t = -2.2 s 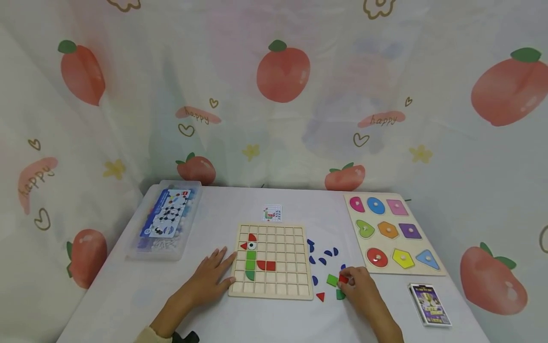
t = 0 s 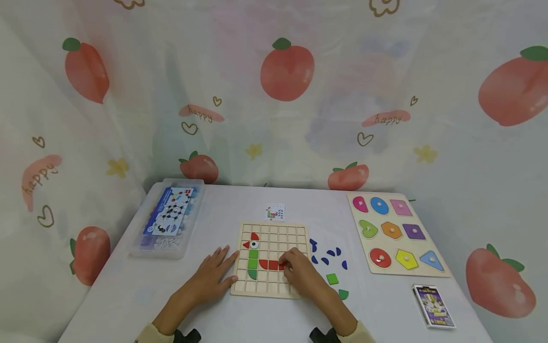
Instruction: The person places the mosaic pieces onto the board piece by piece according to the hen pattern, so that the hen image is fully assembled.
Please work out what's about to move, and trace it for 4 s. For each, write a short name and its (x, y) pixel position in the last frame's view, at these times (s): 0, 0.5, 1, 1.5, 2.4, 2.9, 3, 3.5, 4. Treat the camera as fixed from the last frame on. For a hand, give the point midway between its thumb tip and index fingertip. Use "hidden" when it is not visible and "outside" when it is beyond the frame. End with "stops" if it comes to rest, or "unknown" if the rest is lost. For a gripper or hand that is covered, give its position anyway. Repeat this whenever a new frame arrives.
green square tile: (332, 279) (333, 277) (333, 275) (330, 270) (275, 272) (262, 276) stops
right hand: (290, 266) (305, 264) (343, 276) (338, 271) (282, 271) (269, 277) (269, 277) (273, 277) (339, 291)

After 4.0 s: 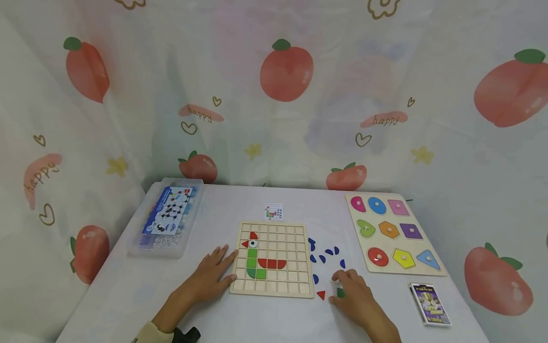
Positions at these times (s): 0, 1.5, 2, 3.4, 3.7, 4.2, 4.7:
green quarter-circle tile: (341, 293) (309, 270) (277, 273) (271, 273) stops
red triangle tile: (322, 294) (322, 294) (322, 294) (322, 294) (323, 293) (325, 289) (305, 274)
right hand: (337, 290) (314, 271) (282, 276) (325, 288) (332, 292) (332, 287) (309, 274)

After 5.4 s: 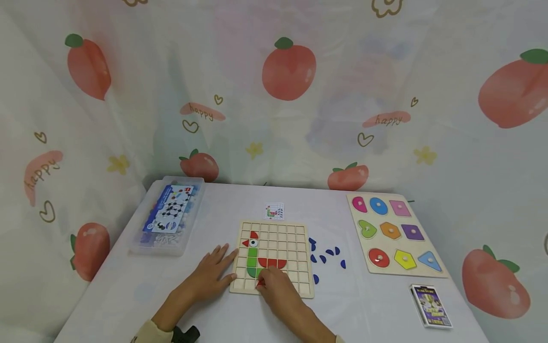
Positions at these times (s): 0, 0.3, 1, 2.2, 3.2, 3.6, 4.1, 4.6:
blue semicircle tile: (313, 241) (313, 241) (313, 241) (321, 235) (295, 249) (288, 252) stops
right hand: (267, 285) (267, 287) (289, 261) (328, 234) (300, 250) (294, 253) stops

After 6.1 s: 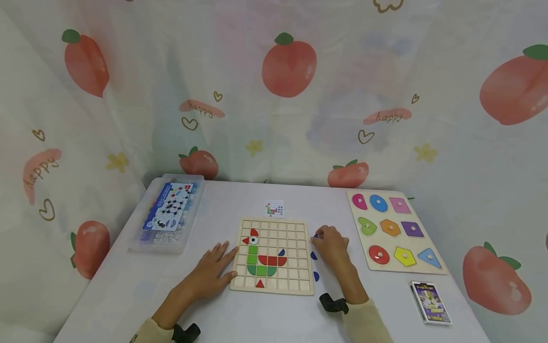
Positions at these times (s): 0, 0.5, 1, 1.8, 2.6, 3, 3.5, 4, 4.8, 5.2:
blue semicircle tile: (319, 235) (296, 241) (292, 244) stops
blue semicircle tile: (337, 248) (337, 248) (337, 248) (337, 246) (338, 240) (338, 241) (311, 243) (295, 251) stops
right hand: (323, 237) (302, 242) (301, 243) (346, 244) (345, 242) (345, 242) (320, 243) (303, 253) (301, 251) (328, 246)

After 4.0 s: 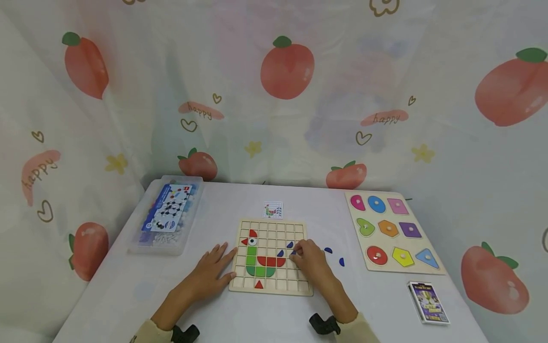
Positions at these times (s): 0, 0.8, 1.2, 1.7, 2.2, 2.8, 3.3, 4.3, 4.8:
blue semicircle tile: (329, 250) (329, 250) (329, 249) (330, 249) (332, 248) (321, 249) (296, 261) (291, 264) (291, 264)
right hand: (302, 253) (300, 252) (326, 247) (339, 249) (338, 250) (327, 251) (302, 262) (314, 256) (329, 253)

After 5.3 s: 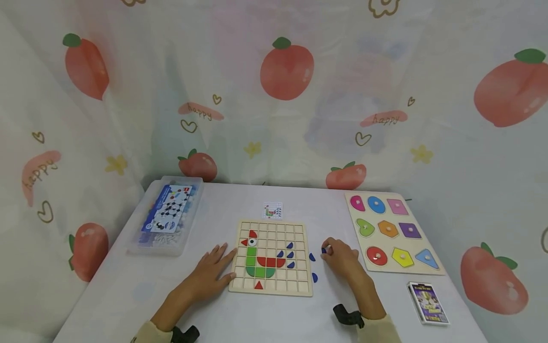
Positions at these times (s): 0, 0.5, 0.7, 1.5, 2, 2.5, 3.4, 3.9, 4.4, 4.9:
blue semicircle tile: (325, 250) (323, 250) (323, 248) (322, 243) (301, 241) (301, 245) stops
blue semicircle tile: (342, 262) (342, 262) (342, 262) (342, 262) (342, 262) (342, 262) (342, 258) (341, 257) (325, 251) (301, 253)
right hand: (331, 252) (330, 250) (333, 247) (330, 245) (310, 243) (309, 246) (349, 260) (349, 261) (334, 255) (310, 255)

